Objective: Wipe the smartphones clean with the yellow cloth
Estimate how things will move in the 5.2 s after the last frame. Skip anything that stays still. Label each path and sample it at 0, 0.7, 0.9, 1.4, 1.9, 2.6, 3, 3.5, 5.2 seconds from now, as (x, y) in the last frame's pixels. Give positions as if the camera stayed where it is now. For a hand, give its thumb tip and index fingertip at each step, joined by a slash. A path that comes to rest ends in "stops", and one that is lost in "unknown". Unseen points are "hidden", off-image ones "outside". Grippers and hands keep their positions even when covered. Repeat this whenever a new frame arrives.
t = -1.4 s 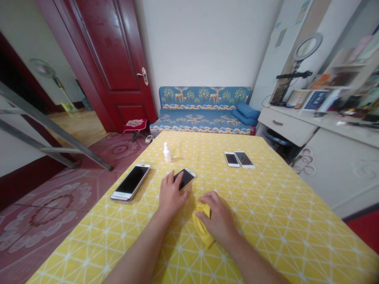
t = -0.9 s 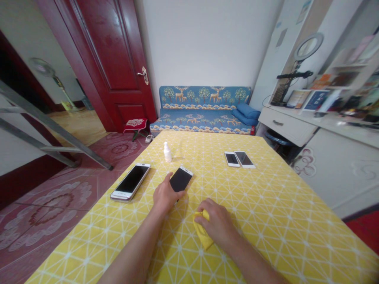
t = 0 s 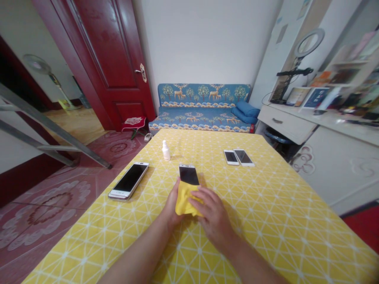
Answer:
yellow cloth: (187, 199) (202, 176) (192, 191) (203, 176) (190, 196) (219, 185) (190, 196) (199, 187) (198, 247)
white smartphone: (189, 180) (202, 207) (196, 184) (201, 205) (189, 179) (207, 202) (192, 178) hidden (220, 178)
left hand: (182, 177)/(199, 182) (194, 185)/(216, 203) (181, 179)/(203, 187) (196, 185)/(213, 199) (182, 177)/(198, 184) (205, 193)/(210, 192) (193, 186)/(195, 184) unknown
right hand: (197, 210)/(187, 198) (207, 194)/(204, 176) (195, 208)/(186, 191) (209, 196)/(202, 177) (203, 210)/(187, 196) (223, 185)/(220, 172) (203, 206)/(191, 190) (204, 197)/(201, 177) (224, 184)/(223, 190)

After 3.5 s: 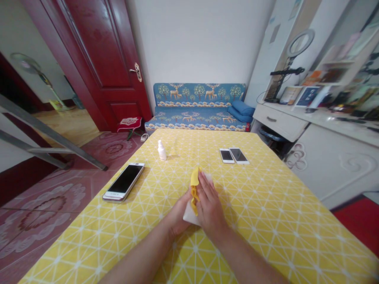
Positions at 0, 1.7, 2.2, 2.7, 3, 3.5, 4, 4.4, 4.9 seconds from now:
yellow cloth: (195, 186) (194, 245) (194, 245) (194, 245) (194, 245) (194, 245) (191, 237) (190, 234) (190, 234)
white smartphone: hidden (214, 176) (260, 157) (255, 157) stops
right hand: (200, 196)/(196, 176) (220, 182)/(218, 188) (269, 156)/(265, 163) unknown

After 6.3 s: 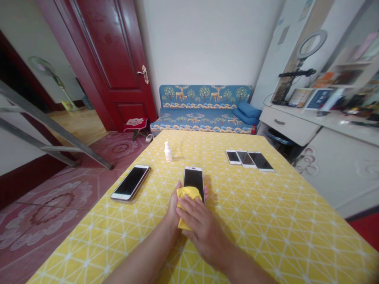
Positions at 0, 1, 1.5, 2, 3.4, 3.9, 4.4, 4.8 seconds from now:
yellow cloth: (187, 201) (214, 186) (187, 199) (204, 184) (195, 196) (194, 193) (193, 251) (193, 251)
pink-backed smartphone: (194, 186) (208, 212) (188, 185) (198, 188) (196, 188) (184, 185) (208, 187) (243, 191)
left hand: (185, 181)/(202, 190) (199, 188)/(223, 203) (182, 183)/(203, 191) (192, 184)/(199, 184) (194, 185)/(207, 185) (176, 177)/(190, 173) (202, 191)/(198, 174) (212, 202)/(213, 189)
right hand: (185, 227)/(176, 207) (212, 192)/(215, 172) (185, 224)/(177, 202) (205, 200)/(203, 181) (191, 214)/(184, 193) (202, 205)/(193, 197) (205, 200)/(214, 181) (250, 193)/(250, 182)

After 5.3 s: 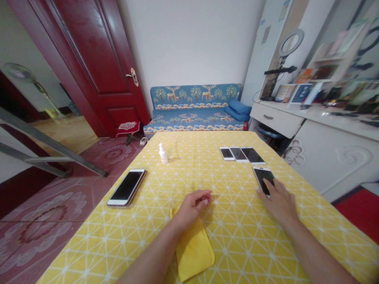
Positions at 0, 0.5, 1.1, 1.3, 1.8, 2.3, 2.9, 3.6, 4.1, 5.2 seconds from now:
yellow cloth: (194, 248) (194, 248) (194, 248) (188, 243) (188, 242) (187, 243) (215, 200) (191, 204) (202, 191) (190, 206)
white smartphone with dark rim: (127, 187) (127, 187) (127, 187) (127, 187) (132, 181) (145, 170) (186, 183) (194, 186) (206, 197) (195, 189)
left hand: (211, 200)/(213, 193) (211, 200)/(213, 194) (197, 188)/(198, 183) (172, 179)/(174, 174) (139, 183)/(122, 180) (158, 174)/(142, 166) (183, 179)/(191, 177) (188, 182)/(201, 183) (200, 189)/(208, 191) (186, 187)/(202, 190)
right hand: (260, 189)/(265, 181) (265, 183)/(264, 175) (197, 221)/(200, 209) (184, 235)/(187, 210) (186, 233)/(190, 204) (186, 233)/(190, 218) (215, 188)/(219, 186) (189, 219)/(178, 211) (209, 193)/(200, 182) (192, 220)/(178, 207)

